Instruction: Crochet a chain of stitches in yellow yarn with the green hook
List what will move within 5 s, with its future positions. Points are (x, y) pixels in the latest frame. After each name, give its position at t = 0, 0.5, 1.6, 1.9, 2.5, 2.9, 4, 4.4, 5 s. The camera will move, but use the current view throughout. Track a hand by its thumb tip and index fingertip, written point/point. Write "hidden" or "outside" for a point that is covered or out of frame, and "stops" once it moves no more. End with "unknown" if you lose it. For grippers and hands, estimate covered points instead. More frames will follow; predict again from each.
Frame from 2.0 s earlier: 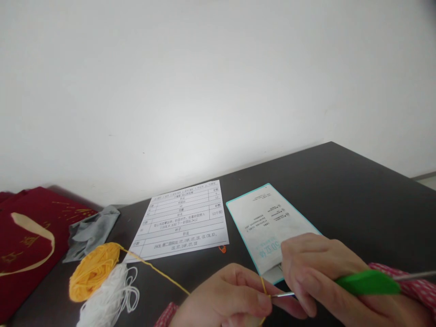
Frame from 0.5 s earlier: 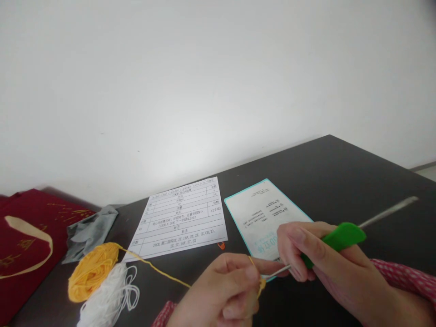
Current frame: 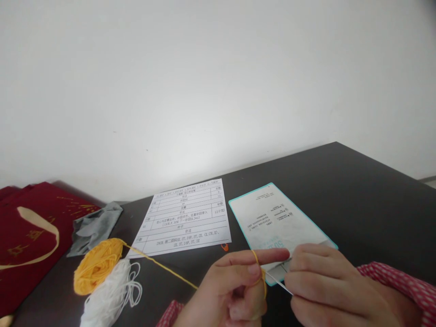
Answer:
green-handled crochet hook: (286, 289) hidden (332, 239) (299, 217) (253, 176) (248, 178) (274, 225) (268, 267) (269, 205)
yellow yarn crochet chain: (263, 276) (267, 278) (268, 287) (246, 255) (208, 205) (213, 201) (200, 230) (190, 245) (216, 216)
left hand: (262, 271)/(286, 254) (273, 290)/(293, 271) (271, 294)/(303, 290) (244, 243)/(278, 249) (199, 201)/(228, 193) (208, 202)/(232, 190) (204, 236)/(240, 195) (201, 248)/(240, 211) (218, 232)/(243, 169)

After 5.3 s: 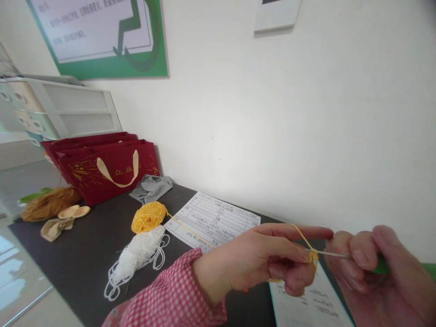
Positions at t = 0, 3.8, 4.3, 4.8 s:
green-handled crochet hook: (377, 264) hidden hidden outside
yellow yarn crochet chain: (313, 257) (320, 277) (321, 289) (326, 299)
left hand: (319, 264)/(336, 234) (314, 282)/(375, 301) (306, 285)/(384, 326) (311, 297)/outside

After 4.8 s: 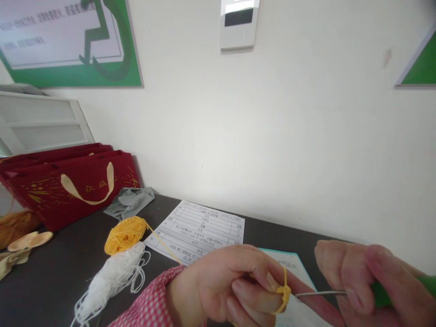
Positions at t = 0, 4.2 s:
green-handled crochet hook: (380, 293) (347, 281)
yellow yarn crochet chain: (285, 294) (286, 266)
left hand: (273, 295)/outside (278, 274)/(305, 235)
right hand: (355, 257)/(361, 310) (370, 251)/(329, 289)

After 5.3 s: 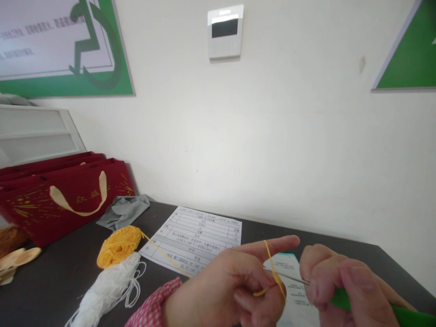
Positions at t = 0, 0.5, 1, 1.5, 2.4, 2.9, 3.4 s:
green-handled crochet hook: (342, 298) (335, 288) (338, 289) (339, 290) (358, 294) (348, 288) (339, 283)
yellow yarn crochet chain: (279, 281) (278, 278) (279, 279) (279, 280) (283, 283) (279, 259) (280, 278)
left hand: (265, 288)/(301, 248) (265, 290)/(300, 247) (266, 286)/(302, 248) (266, 286)/(301, 246) (269, 279)/(294, 248) (276, 264)/(287, 222) (271, 286)/(302, 261)
right hand: (347, 265)/(323, 310) (341, 250)/(316, 298) (342, 251)/(320, 299) (345, 251)/(320, 301) (353, 256)/(340, 310) unknown

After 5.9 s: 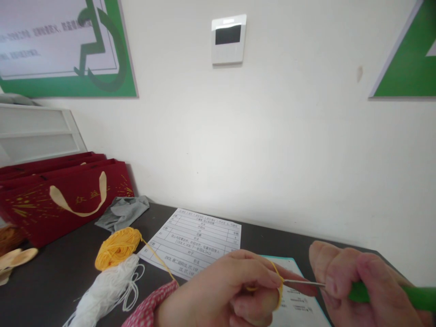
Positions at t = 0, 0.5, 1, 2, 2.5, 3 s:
green-handled crochet hook: (360, 292) (356, 294) (344, 299) (347, 266) (292, 275) (330, 293)
yellow yarn crochet chain: (280, 286) (280, 286) (279, 284) (287, 295) (276, 257) (278, 268)
left hand: (277, 284)/(319, 311) (281, 285)/(305, 296) (281, 281)/(310, 287) (277, 287)/(316, 297) (279, 264)/(303, 245) (283, 273)/(294, 253)
right hand: (355, 251)/(336, 303) (357, 254)/(337, 305) (342, 260)/(324, 308) (317, 237)/(319, 294) (309, 309)/(294, 299) (328, 255)/(326, 305)

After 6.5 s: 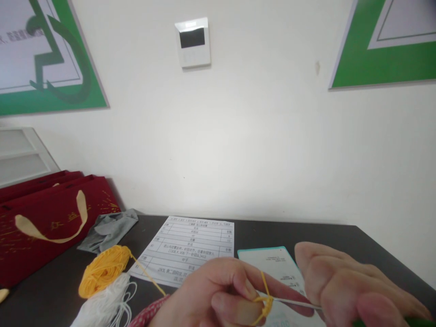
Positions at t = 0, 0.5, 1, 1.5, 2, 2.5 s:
green-handled crochet hook: (354, 320) (317, 313) (328, 252) (320, 278) (322, 241) (333, 252)
yellow yarn crochet chain: (266, 304) (266, 305) (261, 282) (264, 262) (271, 280) (268, 279)
left hand: (247, 293)/(308, 309) (248, 293)/(305, 307) (256, 277)/(287, 277) (274, 260)/(285, 253) (267, 281)/(287, 250) (261, 279)/(283, 251)
right hand: (366, 299)/outside (359, 299)/outside (311, 222)/(311, 282) (298, 248)/(280, 281) (295, 218)/(309, 275) (301, 225)/(307, 286)

